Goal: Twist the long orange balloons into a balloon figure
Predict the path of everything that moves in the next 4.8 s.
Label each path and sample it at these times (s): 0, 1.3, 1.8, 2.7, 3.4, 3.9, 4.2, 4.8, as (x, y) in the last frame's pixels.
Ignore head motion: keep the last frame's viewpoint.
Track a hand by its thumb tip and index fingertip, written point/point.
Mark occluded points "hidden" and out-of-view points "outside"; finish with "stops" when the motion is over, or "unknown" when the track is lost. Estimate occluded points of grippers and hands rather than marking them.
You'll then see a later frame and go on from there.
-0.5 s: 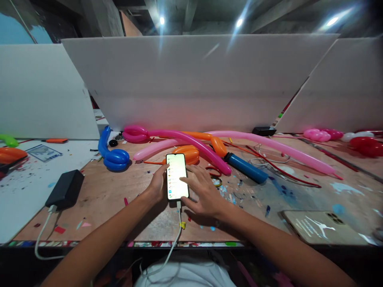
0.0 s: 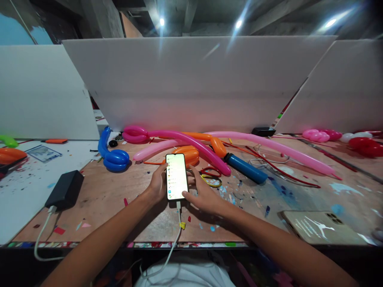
right hand: (184, 194)/(187, 166) (183, 192)/(179, 182) (183, 192)/(179, 182) (182, 194)/(179, 182) (182, 193)/(179, 183) (185, 183)/(179, 185) (185, 183)/(178, 186) (184, 186)/(177, 185)

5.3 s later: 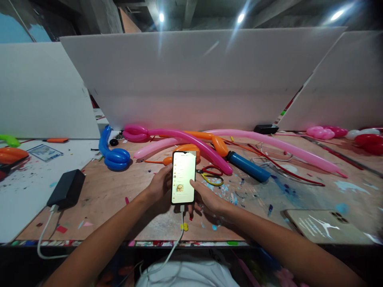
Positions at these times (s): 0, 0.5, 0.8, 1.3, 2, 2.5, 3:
right hand: (189, 181)/(179, 193) (186, 193)/(179, 189) (187, 185)/(179, 190) (187, 182)/(180, 189) (187, 183)/(179, 189) (183, 190)/(178, 188) (186, 195)/(179, 189)

